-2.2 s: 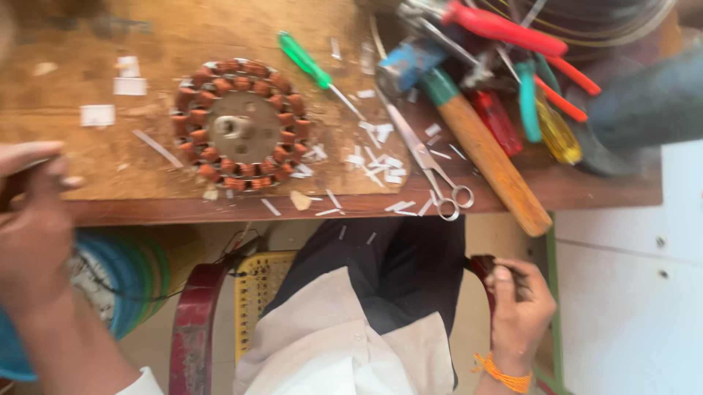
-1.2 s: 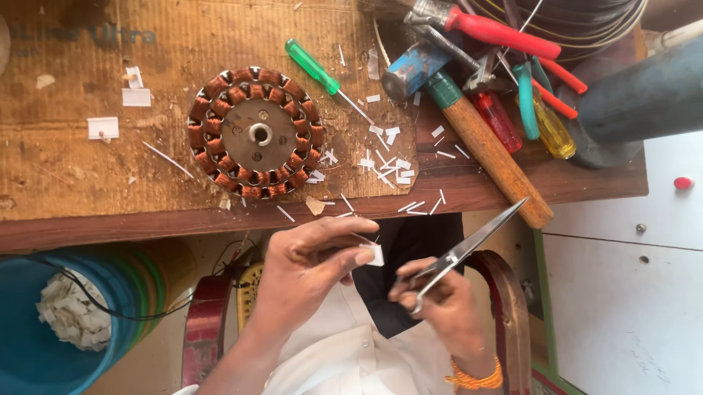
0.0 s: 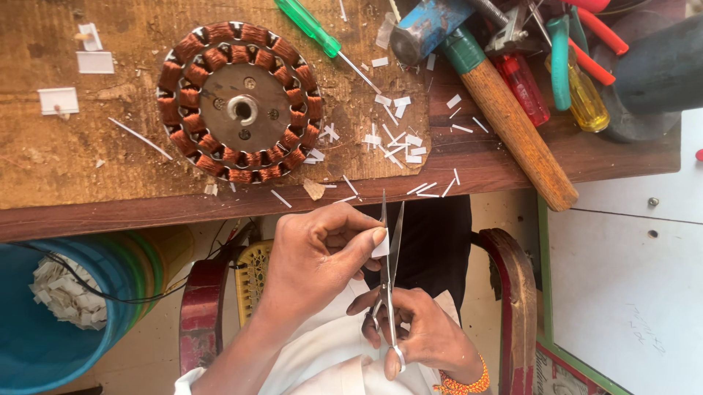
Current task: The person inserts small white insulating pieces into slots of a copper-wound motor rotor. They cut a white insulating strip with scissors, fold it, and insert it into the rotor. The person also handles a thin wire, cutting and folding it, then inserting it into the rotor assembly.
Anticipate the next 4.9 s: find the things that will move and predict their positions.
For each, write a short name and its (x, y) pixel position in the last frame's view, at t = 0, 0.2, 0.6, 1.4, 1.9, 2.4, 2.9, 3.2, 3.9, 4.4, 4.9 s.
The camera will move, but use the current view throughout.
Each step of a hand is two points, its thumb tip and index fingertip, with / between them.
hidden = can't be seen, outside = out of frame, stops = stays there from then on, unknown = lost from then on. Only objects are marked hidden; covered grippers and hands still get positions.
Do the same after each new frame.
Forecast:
steel scissors: (388, 283) (388, 281) (398, 282) (588, 295) (555, 248) (518, 267) (511, 235) (402, 282) (396, 272) (466, 252) (534, 260)
small white insulating piece: (380, 244) (381, 241) (381, 238) (417, 254) (436, 263) (422, 255) (408, 247) (400, 243) (384, 236) (389, 219) (411, 249)
left hand: (377, 233)/(378, 232) (378, 231)/(379, 230) (376, 229)/(379, 227) (387, 251)/(418, 223) (430, 274)/(443, 245) (441, 281)/(451, 263) (426, 261)/(434, 248) (396, 237)/(397, 227) (378, 223)/(379, 222) (372, 218)/(372, 214) (410, 248)/(424, 215)
right hand: (380, 376)/(357, 318) (382, 377)/(357, 317) (383, 375)/(359, 302) (467, 314)/(478, 253) (446, 273)/(464, 253) (435, 277)/(457, 263) (433, 269)/(441, 243) (412, 361)/(375, 301) (397, 356)/(382, 323) (434, 339)/(410, 278) (437, 282)/(453, 242)

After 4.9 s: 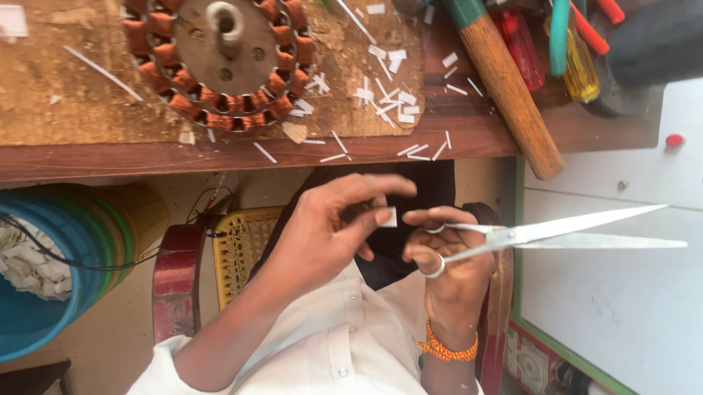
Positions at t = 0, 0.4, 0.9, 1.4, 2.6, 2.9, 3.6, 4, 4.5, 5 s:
steel scissors: (514, 236) (513, 235) (387, 256) (424, 256) (451, 93) stops
copper-wound motor rotor: (218, 44) (218, 44) (218, 44) (218, 44) (218, 44) (218, 44) (218, 44) (218, 44) (218, 44) (219, 23)
small white insulating piece: (388, 217) (411, 234) (384, 211) (355, 179) (372, 190) (375, 190) (380, 196) (382, 188) (360, 197) (375, 175)
left hand: (387, 215)/(403, 181) (401, 233)/(407, 224) (377, 208)/(381, 206) (352, 173)/(353, 173) (362, 197)/(358, 193) (369, 197)/(371, 190) (372, 200)/(370, 190) (373, 197)/(372, 184) (345, 195)/(348, 186) (269, 120)/(252, 79)
right hand: (413, 253)/(432, 215) (416, 244)/(435, 223) (374, 343)/(356, 279) (387, 314)/(382, 281) (383, 197)/(380, 177) (387, 193)/(391, 191) (388, 200)/(390, 189) (390, 186)/(389, 186) (365, 195)/(369, 190) (383, 178)/(389, 171)

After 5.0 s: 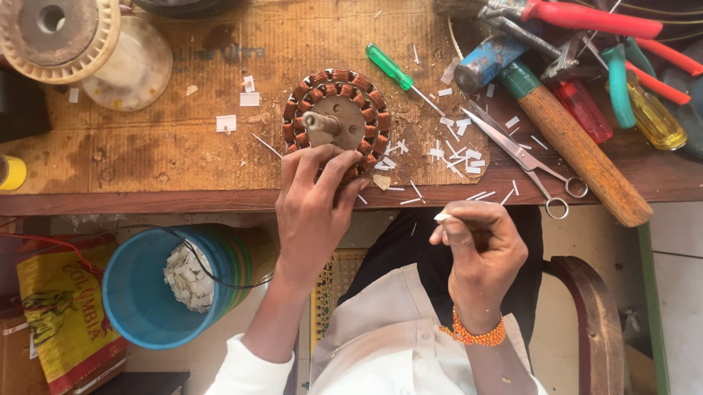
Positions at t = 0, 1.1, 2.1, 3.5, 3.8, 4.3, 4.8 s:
copper-wound motor rotor: (335, 123) (321, 115) (334, 118) (322, 120) (322, 120) (350, 113) (337, 111)
small white insulating piece: (443, 216) (352, 157) (356, 159) (366, 175) (367, 174) outside hidden
left hand: (364, 180)/(354, 156) (339, 165)/(333, 159) (261, 137)/(256, 122) (282, 136)/(256, 108) (282, 138)/(260, 110) (308, 129)/(289, 95) (399, 195)/(408, 160)
right hand: (449, 219)/(455, 213) (361, 161)/(364, 155) (360, 154)/(357, 145) (365, 148)/(370, 146) (364, 149)/(371, 143) outside outside/(674, 61)

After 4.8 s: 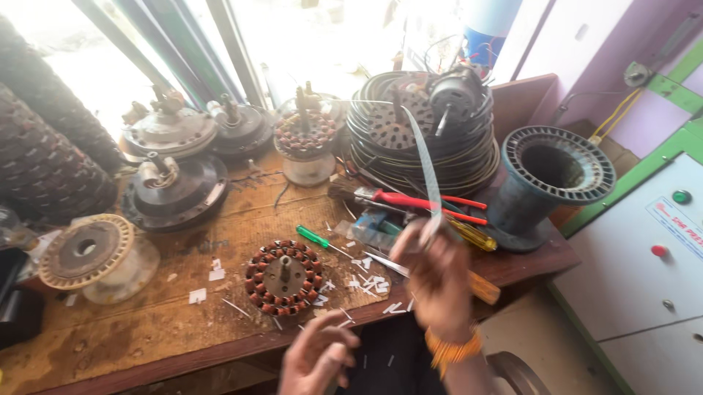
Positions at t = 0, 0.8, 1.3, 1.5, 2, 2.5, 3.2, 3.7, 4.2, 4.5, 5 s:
long thin white strip: (423, 154) (608, 295) outside outside outside (439, 368) (428, 391) (430, 389) (423, 343) stops
left hand: (329, 342)/(333, 315) outside/(382, 371) outside outside (349, 385)/(361, 386) (443, 383)/(441, 384) (426, 357)/(432, 347) (428, 360)/(431, 345) (431, 363)/(432, 347) (429, 361)/(423, 335) (432, 360)/(440, 352)
right hand: (435, 242)/(422, 237) (489, 373)/(469, 363) outside/(586, 383) unknown

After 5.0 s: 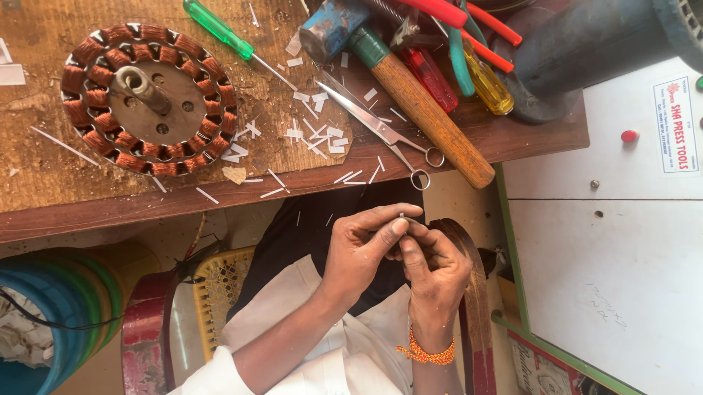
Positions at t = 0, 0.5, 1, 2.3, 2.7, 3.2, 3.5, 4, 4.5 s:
steel scissors: (383, 132) (383, 132) (383, 132) (403, 320) (343, 270) (366, 309) (380, 344) (420, 222) (422, 214)
long thin white strip: (402, 222) (396, 229) (362, 264) (408, 218) (400, 240) (404, 269) (392, 280) (358, 250) (352, 228)
left hand: (404, 223)/(416, 211) (395, 219)/(403, 204) (351, 273)/(358, 258) (314, 243)/(317, 245) (320, 248)/(322, 248) (336, 296)/(351, 285) (329, 289)/(342, 287) (335, 252)/(344, 246) (349, 231)/(357, 221)
right hand: (406, 238)/(404, 227) (402, 242)/(407, 240) (368, 267)/(380, 262) (423, 384)/(402, 337) (361, 325)/(348, 296) (410, 372)/(382, 353) outside/(399, 379) (358, 260)/(362, 232) (363, 238)/(376, 231)

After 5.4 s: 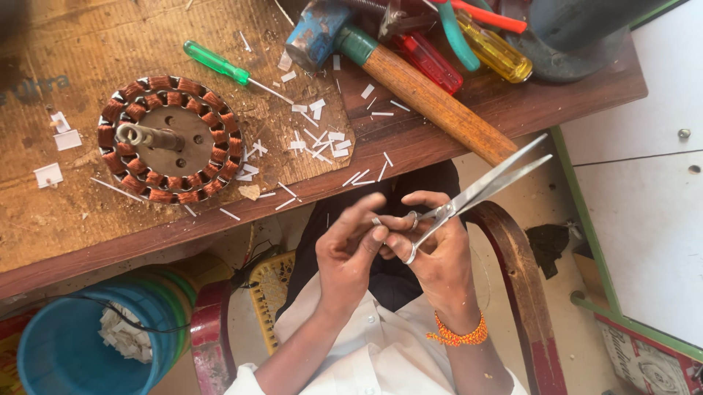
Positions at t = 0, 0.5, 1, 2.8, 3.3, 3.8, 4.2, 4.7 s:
steel scissors: (456, 205) (467, 207) (475, 221) (592, 167) (300, 145) (323, 136) (324, 114) (300, 125)
small white insulating piece: hidden hidden hidden hidden hidden hidden (206, 240) (197, 277)
long thin white strip: (379, 224) (406, 273) (387, 269) outside outside outside outside outside
left hand: (384, 228)/(379, 194) (383, 223)/(389, 201) (371, 217)/(376, 201) outside (249, 104)/(262, 114) (249, 92)/(263, 104) (210, 253)/(231, 246) (201, 293)/(215, 288)
right hand: (390, 236)/(409, 203) (394, 231)/(412, 200) (389, 235)/(404, 208) (507, 285)/(479, 216) (306, 248)/(293, 164) (345, 226)/(327, 188) (347, 156)/(344, 98) (294, 106)/(296, 92)

